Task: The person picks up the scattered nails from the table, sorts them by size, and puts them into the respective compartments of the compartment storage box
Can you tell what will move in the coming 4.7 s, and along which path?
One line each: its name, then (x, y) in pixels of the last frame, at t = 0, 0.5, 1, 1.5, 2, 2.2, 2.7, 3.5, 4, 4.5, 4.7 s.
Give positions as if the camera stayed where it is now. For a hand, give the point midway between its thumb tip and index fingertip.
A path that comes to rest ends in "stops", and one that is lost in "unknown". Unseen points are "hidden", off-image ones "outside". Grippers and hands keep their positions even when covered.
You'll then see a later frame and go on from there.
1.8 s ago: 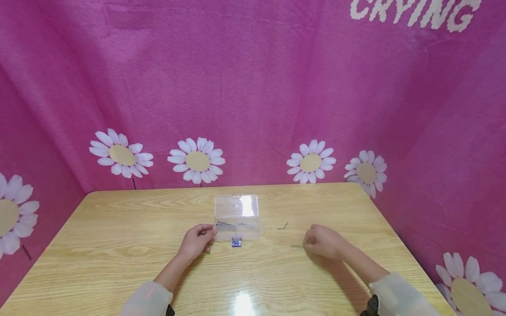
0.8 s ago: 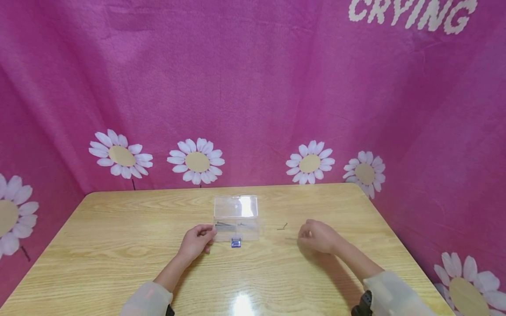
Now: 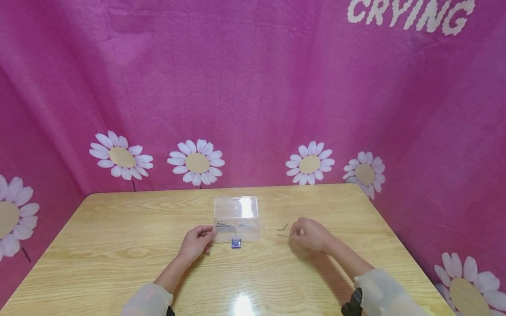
long metal nail: (283, 235) (279, 234) (276, 231) (270, 228) (264, 225) (262, 224) (258, 223) (251, 222) (248, 223) stops
right hand: (293, 234) (289, 232) (286, 228) (280, 226) (275, 223) (274, 222) (269, 221) (260, 220) stops

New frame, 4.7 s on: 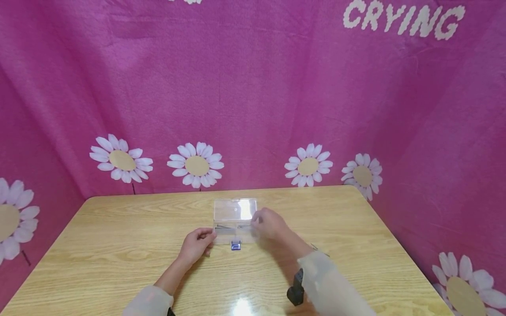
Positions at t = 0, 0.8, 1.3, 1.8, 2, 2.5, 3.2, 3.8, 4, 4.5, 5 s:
long metal nail: (322, 252) (322, 252) (322, 252) (322, 252) (322, 252) (322, 252) (322, 252) (319, 252) (318, 249) (315, 242) (308, 236)
right hand: (256, 222) (274, 223) (287, 227) (300, 230) (304, 235) (318, 246) (324, 250) (324, 248) (323, 246) (320, 240) (314, 234)

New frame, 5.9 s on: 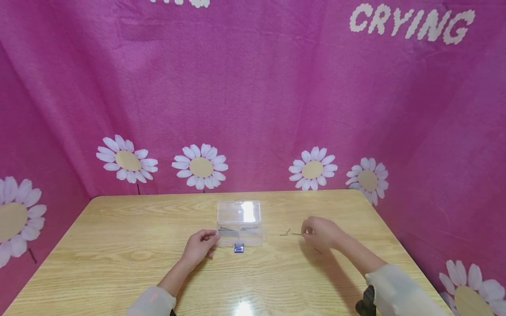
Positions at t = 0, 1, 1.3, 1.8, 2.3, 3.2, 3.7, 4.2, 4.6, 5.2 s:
long metal nail: (298, 234) (282, 231) (278, 228) (271, 227) (265, 225) (249, 225) (250, 228) (250, 229) (251, 229) hidden
right hand: (306, 232) (290, 228) (288, 226) (279, 225) (273, 223) (256, 223) (259, 225) (259, 225) (267, 223) (283, 226)

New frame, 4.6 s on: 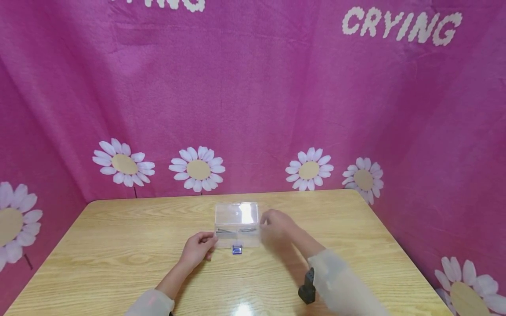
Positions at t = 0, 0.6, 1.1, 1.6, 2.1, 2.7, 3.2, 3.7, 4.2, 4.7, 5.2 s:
short metal nail: (315, 250) (315, 250) (315, 250) (315, 250) (315, 250) (315, 249) (314, 248) (309, 245) (301, 240) (290, 238) (277, 235)
right hand: (264, 224) (280, 226) (294, 231) (308, 237) (317, 246) (319, 248) (317, 245) (311, 241) (304, 237) (293, 235) (281, 234)

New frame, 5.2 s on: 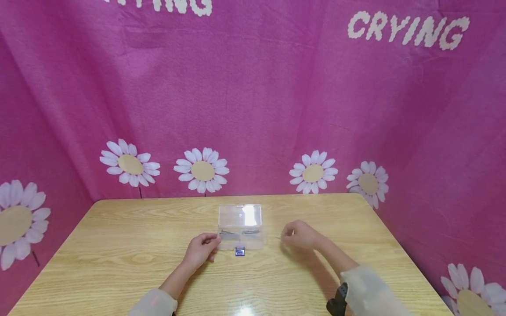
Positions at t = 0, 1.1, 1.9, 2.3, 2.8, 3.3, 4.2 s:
short metal nail: (281, 238) (258, 235) (250, 233) (247, 234) hidden hidden hidden
right hand: (284, 236) (263, 235) (256, 234) (252, 236) (267, 228) (287, 228) (293, 230)

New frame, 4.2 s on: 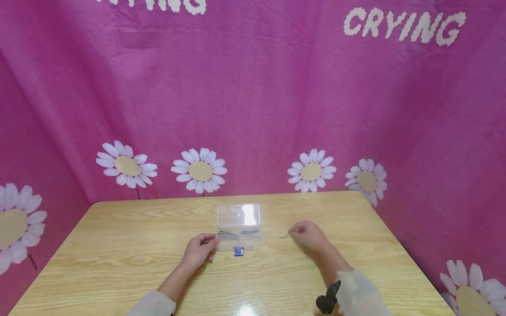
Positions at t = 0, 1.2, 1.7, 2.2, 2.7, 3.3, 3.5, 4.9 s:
short metal nail: (289, 233) (289, 228) (278, 227) (266, 228) (257, 231) (254, 235) (253, 235) hidden
right hand: (292, 229) (294, 224) (283, 224) (271, 225) (262, 230) (256, 234) (256, 234) (286, 227)

